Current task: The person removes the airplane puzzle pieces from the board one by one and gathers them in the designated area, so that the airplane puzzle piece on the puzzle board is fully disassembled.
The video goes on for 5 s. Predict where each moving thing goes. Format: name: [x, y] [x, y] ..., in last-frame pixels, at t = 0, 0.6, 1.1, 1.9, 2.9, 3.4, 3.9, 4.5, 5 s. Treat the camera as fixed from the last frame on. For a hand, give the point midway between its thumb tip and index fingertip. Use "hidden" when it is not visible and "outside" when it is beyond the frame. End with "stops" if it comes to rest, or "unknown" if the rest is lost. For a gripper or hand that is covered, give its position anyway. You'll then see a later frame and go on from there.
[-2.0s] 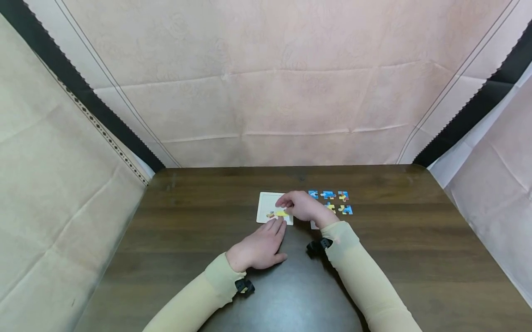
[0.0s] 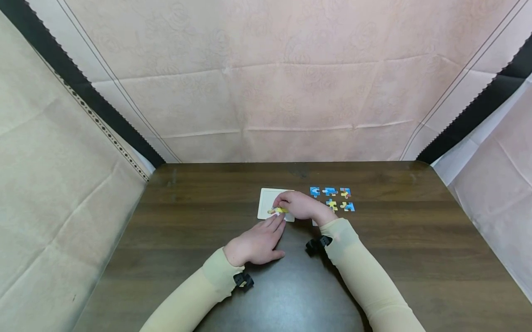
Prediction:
yellow and white edge puzzle piece: [275, 213] [275, 212] [275, 211] [275, 210] [276, 208] [283, 197] [308, 205] [335, 221] [334, 222]
right hand: [275, 207] [274, 208] [275, 209] [274, 207] [277, 204] [284, 197] [308, 202] [336, 215] [336, 218]

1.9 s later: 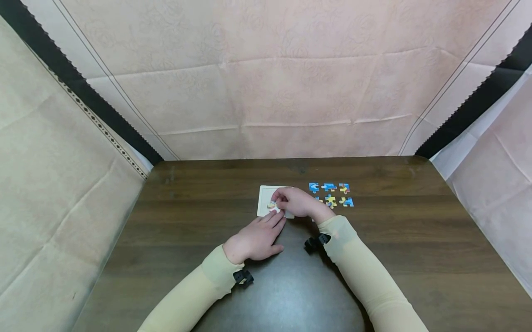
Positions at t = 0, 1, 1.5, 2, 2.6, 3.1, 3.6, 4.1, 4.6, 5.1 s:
yellow and white edge puzzle piece: [274, 207] [275, 204] [282, 193] [307, 202] [334, 217] stops
right hand: [273, 203] [276, 201] [283, 193] [307, 198] [335, 211] [335, 214] stops

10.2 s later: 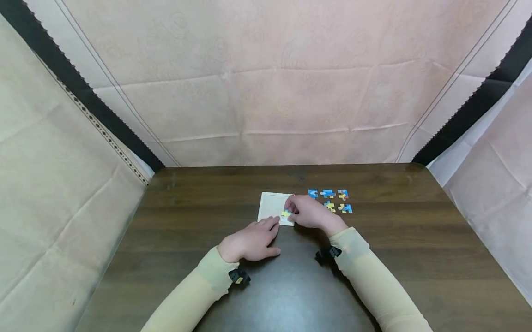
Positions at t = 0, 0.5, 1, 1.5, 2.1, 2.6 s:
yellow, blue and white corner puzzle piece: [287, 216] [287, 215] [287, 215] [287, 215] [287, 210] [322, 211]
right hand: [285, 214] [285, 214] [284, 216] [284, 217] [284, 213] [321, 212]

